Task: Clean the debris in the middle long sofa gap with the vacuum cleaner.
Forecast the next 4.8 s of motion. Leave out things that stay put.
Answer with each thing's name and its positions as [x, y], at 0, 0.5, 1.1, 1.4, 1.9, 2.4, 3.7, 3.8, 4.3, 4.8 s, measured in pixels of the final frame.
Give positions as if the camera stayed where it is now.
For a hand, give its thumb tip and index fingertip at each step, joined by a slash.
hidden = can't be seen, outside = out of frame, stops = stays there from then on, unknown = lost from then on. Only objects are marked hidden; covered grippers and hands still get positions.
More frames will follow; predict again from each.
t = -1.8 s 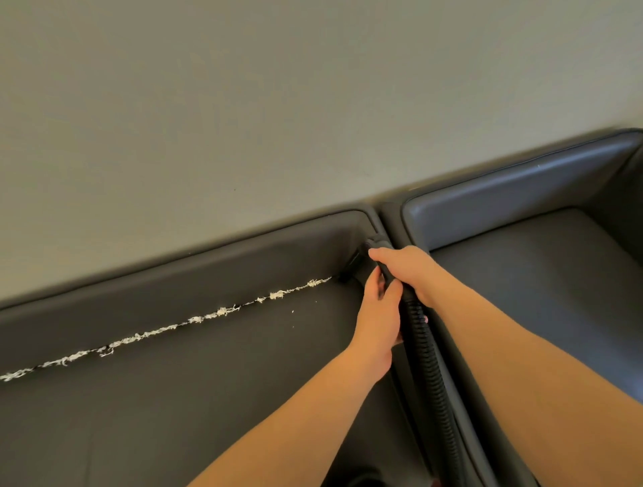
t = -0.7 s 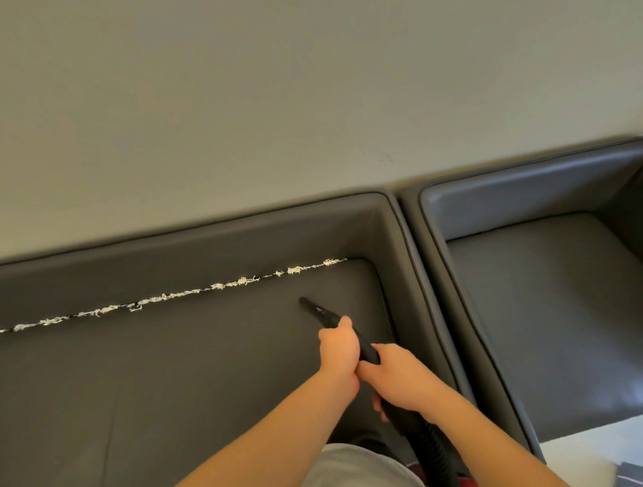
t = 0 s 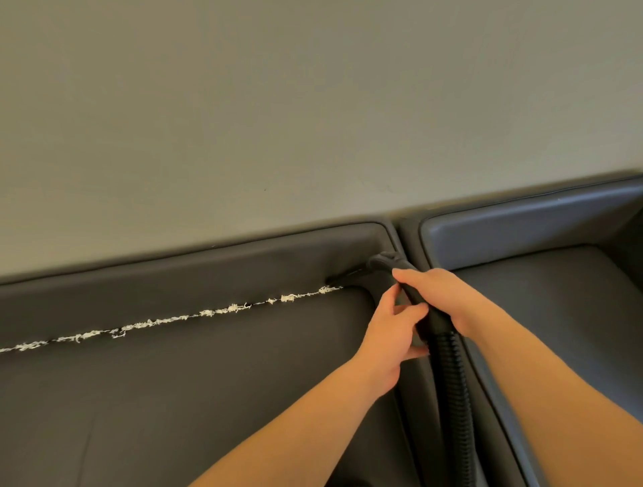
black vacuum hose with crevice nozzle: [400, 266] [371, 265] [356, 272] [365, 281] [374, 307] [346, 288] [352, 310] [345, 315] [312, 290] [325, 319]
left hand: [423, 307]/[414, 281] [394, 302]/[386, 273] [380, 313]/[366, 284] [390, 322]/[377, 295] [409, 367]/[386, 324] [378, 333]/[364, 301] [384, 356]/[364, 326] [383, 359]/[360, 331] [343, 329]/[333, 304] [353, 371]/[342, 337]
right hand: [391, 274]/[396, 298] [360, 273]/[370, 290] [346, 281]/[355, 299] [356, 287]/[363, 304] [364, 316]/[380, 331] [338, 296]/[355, 305] [343, 315]/[353, 333] [337, 323]/[354, 337] [304, 297]/[320, 307] [318, 327]/[332, 340]

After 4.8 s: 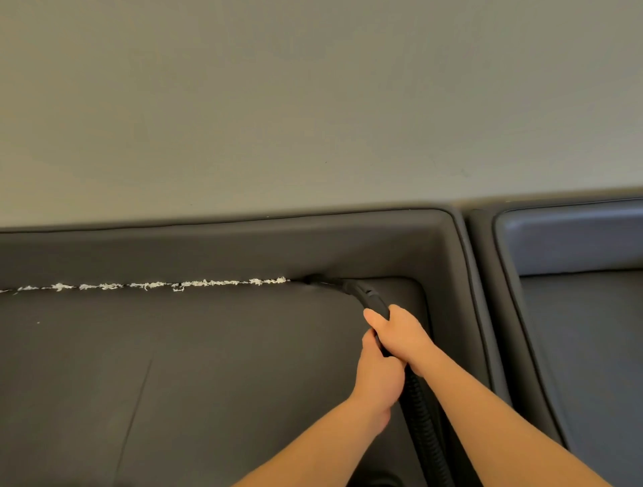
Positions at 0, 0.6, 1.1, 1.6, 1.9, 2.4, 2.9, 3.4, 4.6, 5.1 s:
black vacuum hose with crevice nozzle: [376, 303] [333, 277] [358, 319] [341, 392] outside outside outside [216, 287] [210, 285] [203, 250]
left hand: [402, 363]/[392, 326] [360, 326]/[357, 298] [380, 377]/[371, 343] outside/[359, 430] outside outside outside [219, 335]/[230, 308] [214, 326]/[219, 306] [211, 282]/[214, 269]
right hand: [367, 310]/[381, 327] [327, 285]/[344, 297] [347, 325]/[360, 340] [329, 396]/[348, 418] outside outside outside [212, 296]/[225, 312] [206, 293]/[220, 306] [201, 258]/[211, 272]

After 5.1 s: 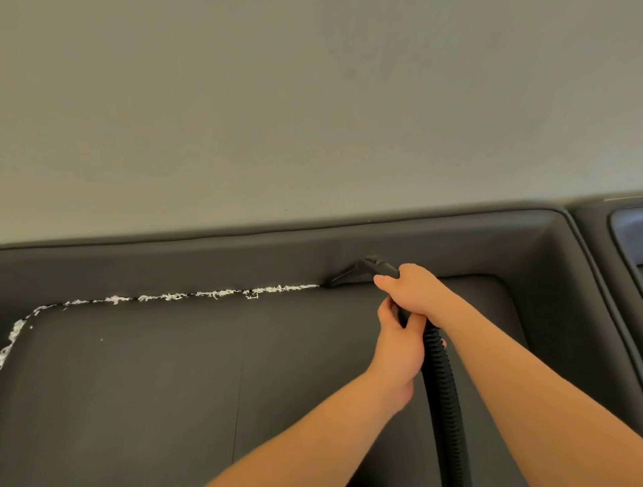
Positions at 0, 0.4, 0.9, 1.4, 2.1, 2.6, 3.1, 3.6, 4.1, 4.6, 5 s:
black vacuum hose with crevice nozzle: [387, 270] [381, 264] [369, 329] [353, 291] [348, 341] [324, 317] [334, 296] [316, 334] [302, 303] [269, 351] [233, 404]
left hand: [424, 307]/[404, 290] [400, 300]/[389, 285] [410, 387]/[390, 355] [387, 335]/[369, 312] [379, 396]/[366, 367] [360, 365]/[341, 338] [352, 339]/[339, 318] [354, 395]/[337, 357] [324, 348]/[313, 323] [301, 399]/[294, 373] [257, 448]/[265, 423]
right hand: [377, 278]/[397, 292] [373, 271]/[386, 285] [359, 337]/[382, 346] [343, 298]/[363, 311] [341, 349]/[358, 363] [316, 323]/[339, 334] [326, 300]/[336, 318] [307, 341]/[330, 348] [295, 308]/[308, 322] [266, 359]/[286, 360] [233, 418]/[251, 413]

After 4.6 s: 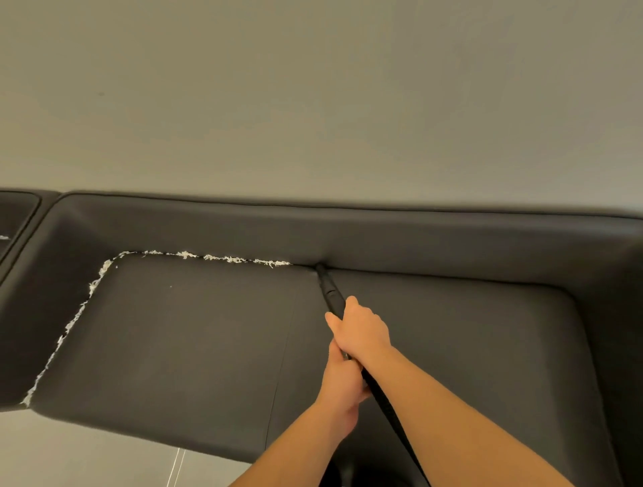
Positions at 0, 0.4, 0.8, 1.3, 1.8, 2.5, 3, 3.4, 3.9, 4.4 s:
black vacuum hose with crevice nozzle: [336, 303] [300, 341] [281, 353] [148, 412] [109, 430] outside [60, 339] [147, 325] [227, 256] [241, 234]
left hand: [364, 349]/[359, 325] [321, 380]/[327, 364] [279, 420]/[278, 396] outside outside outside/[9, 421] [53, 391]/[52, 404] [135, 377]/[162, 397] [218, 303]/[239, 311] [237, 271]/[252, 289]
right hand: [330, 312]/[347, 317] [297, 355]/[313, 354] [270, 355]/[289, 372] [128, 421]/[145, 435] [91, 437]/[108, 448] outside [59, 349]/[83, 353] [140, 335]/[149, 348] [223, 264]/[232, 277] [235, 240]/[236, 252]

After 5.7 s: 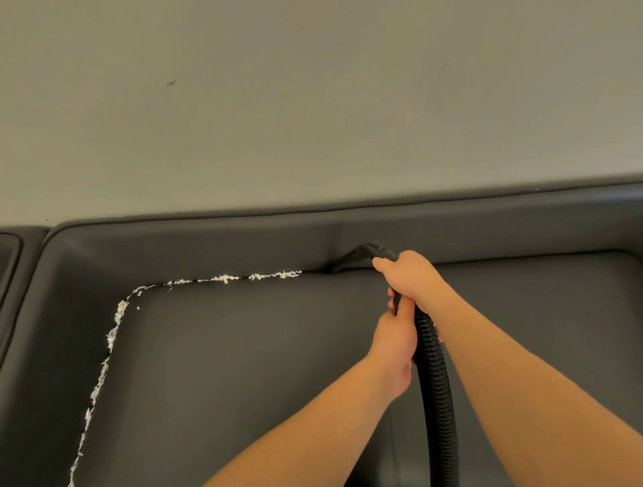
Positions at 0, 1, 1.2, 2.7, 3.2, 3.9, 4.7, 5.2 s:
black vacuum hose with crevice nozzle: [387, 255] [322, 253] [328, 249] [436, 231] [407, 259] [373, 278] [312, 256] [345, 290]
left hand: [411, 291]/[430, 307] [358, 276]/[383, 270] [359, 278]/[387, 286] unknown
right hand: [378, 262]/[388, 283] [332, 247]/[339, 257] [329, 255]/[342, 268] [414, 208]/[415, 227] [405, 245]/[403, 263] [371, 282]/[380, 297] [312, 257]/[323, 270] [343, 295]/[346, 311]

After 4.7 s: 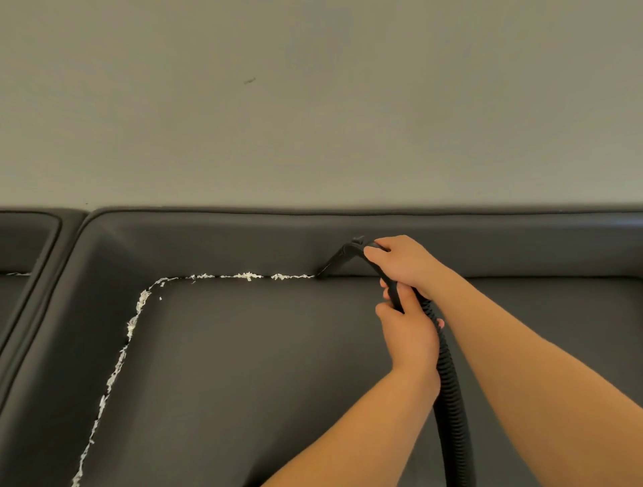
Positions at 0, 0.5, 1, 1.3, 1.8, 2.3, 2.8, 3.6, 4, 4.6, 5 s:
black vacuum hose with crevice nozzle: [370, 247] [396, 283] [366, 258] [349, 271] [331, 304] [233, 284] [228, 247] [313, 296] [242, 274] [229, 268] [210, 261]
left hand: [401, 278]/[414, 297] [422, 321]/[425, 349] [397, 295]/[398, 321] [368, 309]/[375, 333] [362, 356]/[370, 373] [239, 338]/[272, 360] [238, 283]/[264, 308] [313, 325]/[318, 346] [248, 307]/[284, 324] [234, 305]/[270, 324] [217, 295]/[250, 312]
right hand: [368, 249]/[379, 262] [393, 288]/[395, 303] [363, 264]/[370, 278] [343, 273]/[348, 289] [327, 308]/[332, 318] [230, 291]/[241, 306] [230, 248]/[235, 264] [317, 290]/[311, 308] [239, 277]/[250, 292] [227, 272]/[235, 290] [207, 263]/[218, 280]

